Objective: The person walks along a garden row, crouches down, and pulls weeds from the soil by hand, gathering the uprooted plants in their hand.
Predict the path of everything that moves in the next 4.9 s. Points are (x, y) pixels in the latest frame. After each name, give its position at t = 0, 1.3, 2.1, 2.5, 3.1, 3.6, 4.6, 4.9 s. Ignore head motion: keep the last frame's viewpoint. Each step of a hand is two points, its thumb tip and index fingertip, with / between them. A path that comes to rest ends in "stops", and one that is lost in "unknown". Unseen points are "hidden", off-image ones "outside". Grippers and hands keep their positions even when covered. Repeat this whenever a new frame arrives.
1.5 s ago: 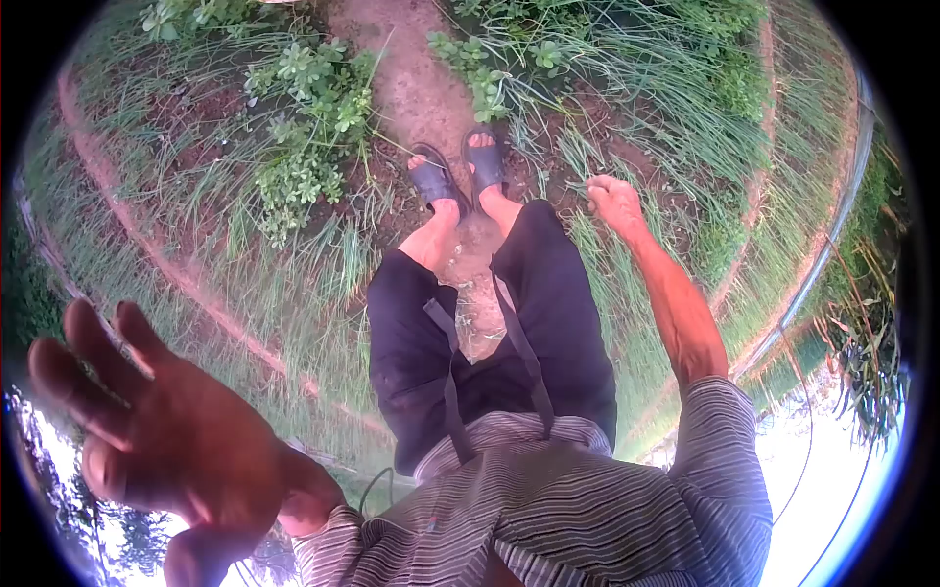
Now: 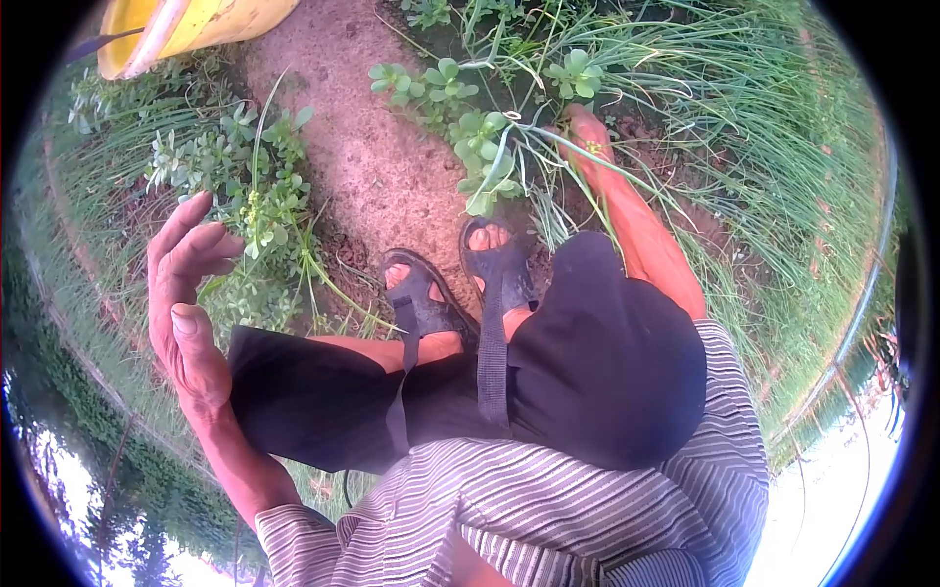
bunch of leafy green weeds: (576, 76) (576, 76) (576, 76) (568, 63) (567, 52) (569, 45) (549, 39) (515, 27)
left hand: (180, 311)/(215, 226) (204, 294)/(240, 239) (204, 282)/(241, 242) (203, 286)/(238, 250) (204, 274)/(237, 249) (213, 268)/(242, 250) stops
right hand: (555, 122)/(568, 117) (525, 142)/(532, 130) (577, 143)/(574, 143) (555, 99)/(560, 96) (548, 84)/(559, 79) (557, 74)/(565, 73) (532, 80)/(541, 62) (512, 57)/(516, 45)

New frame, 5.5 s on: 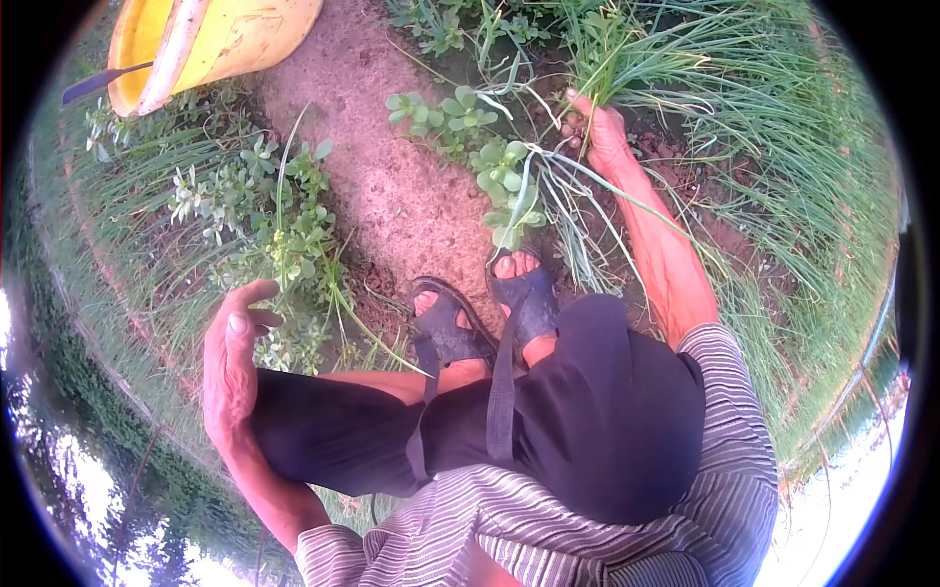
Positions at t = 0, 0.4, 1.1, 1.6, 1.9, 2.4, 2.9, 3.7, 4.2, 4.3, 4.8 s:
bunch of leafy green weeds: (599, 62) (513, 82) (483, 95) (480, 108) (468, 111) (469, 110) (456, 123) (462, 121) (200, 277) (150, 393) (167, 415)
left hand: (238, 313)/(267, 291) (239, 320)/(267, 300) (242, 326)/(267, 305) (244, 339)/(268, 317) (244, 342)/(268, 318) (243, 348)/(269, 321) (242, 360)/(268, 333) (249, 357)/(270, 332) (189, 378)/(221, 253) (137, 345)/(176, 269) (132, 418)/(137, 410)
right hand: (570, 94)/(570, 101) (496, 133)/(495, 118) (474, 145)/(470, 130) (482, 156)/(481, 134) (468, 160)/(470, 137) (479, 148)/(476, 134) (468, 158)/(470, 142) (484, 159)/(474, 153) (257, 225)/(235, 223) (210, 347)/(196, 327) (504, 218)/(511, 207)

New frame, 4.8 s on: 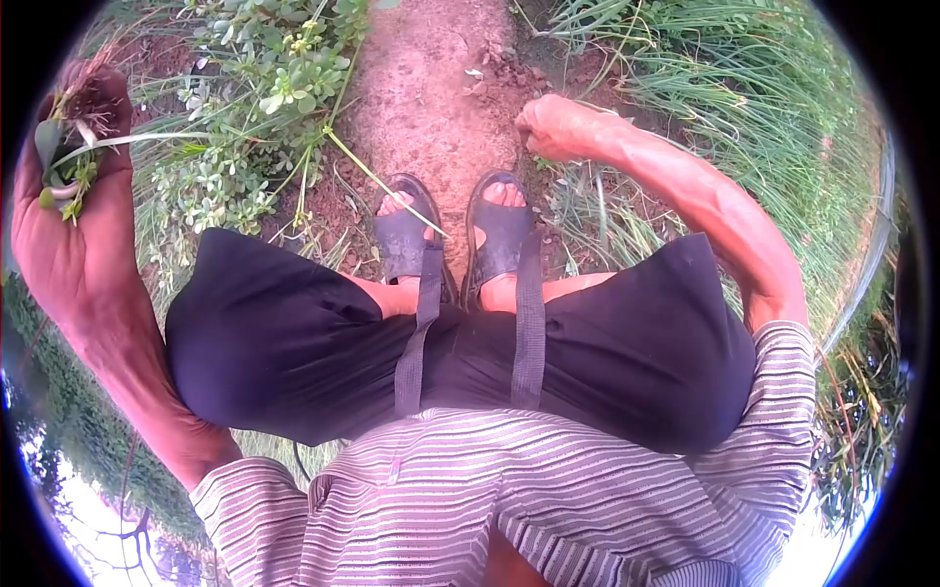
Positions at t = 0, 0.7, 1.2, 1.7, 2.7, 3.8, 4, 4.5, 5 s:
bunch of leafy green weeds: (76, 129) (90, 158) (91, 155) (103, 129) (94, 88) (133, 25) (138, 19) (142, 13) (150, 6)
right hand: (527, 142)/(534, 137) (535, 126)/(543, 126) (538, 113)/(537, 106) (648, 158)/(636, 155) (662, 117)/(659, 118) (658, 83)/(661, 76) (651, 77)/(658, 76) (664, 78)/(674, 82) unknown

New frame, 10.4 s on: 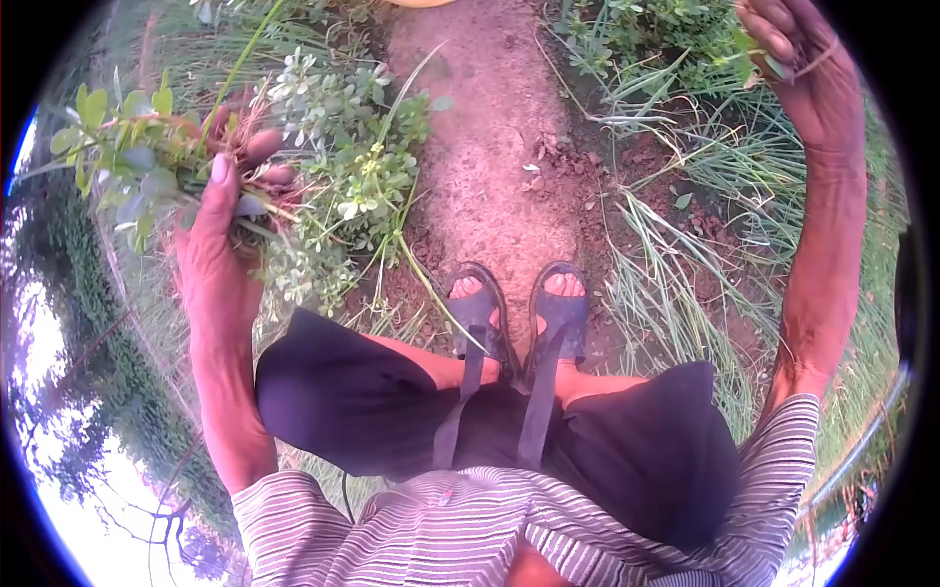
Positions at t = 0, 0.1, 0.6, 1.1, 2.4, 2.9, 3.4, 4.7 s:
bunch of leafy green weeds: (176, 161) (174, 173) (143, 255) (130, 248) (151, 352) (163, 373) (165, 383) (136, 360)
left hand: (216, 162)/(233, 120) (219, 160)/(241, 116) (110, 181)/(126, 143) (93, 222)/(93, 224) (124, 345)/(126, 339) (136, 372)/(135, 365) (139, 378)/(140, 372) (131, 351)/(134, 339)

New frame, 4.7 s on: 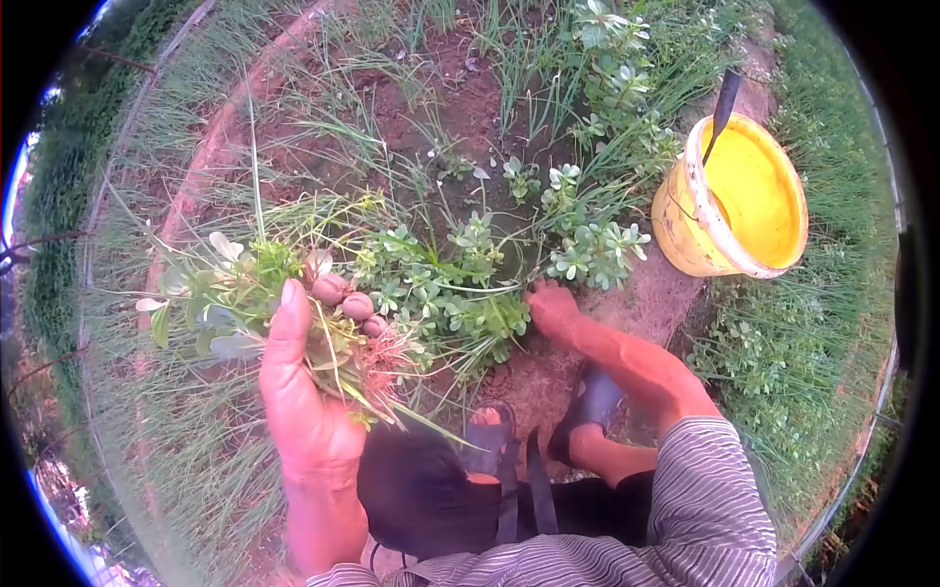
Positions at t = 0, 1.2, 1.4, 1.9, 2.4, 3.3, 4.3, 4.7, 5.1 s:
bunch of leafy green weeds: (286, 316) (288, 305) (295, 300) (295, 298) (302, 308) (339, 286) (302, 282) stops
left hand: (284, 287)/(318, 286) (302, 288)/(341, 288) (312, 287)/(351, 284) (301, 286)/(339, 285) (295, 288)/(331, 278) (339, 261)/(356, 240) (268, 258)/(292, 234) (270, 252)/(299, 234) (264, 259)/(291, 242)
right hand: (540, 310)/(536, 301) (529, 296)/(525, 293) (538, 302)/(539, 297) (532, 311)/(543, 303) (558, 324)/(553, 310) (501, 351)/(475, 313) (568, 256)/(566, 244) (563, 239)/(570, 231) (563, 243)/(563, 227)

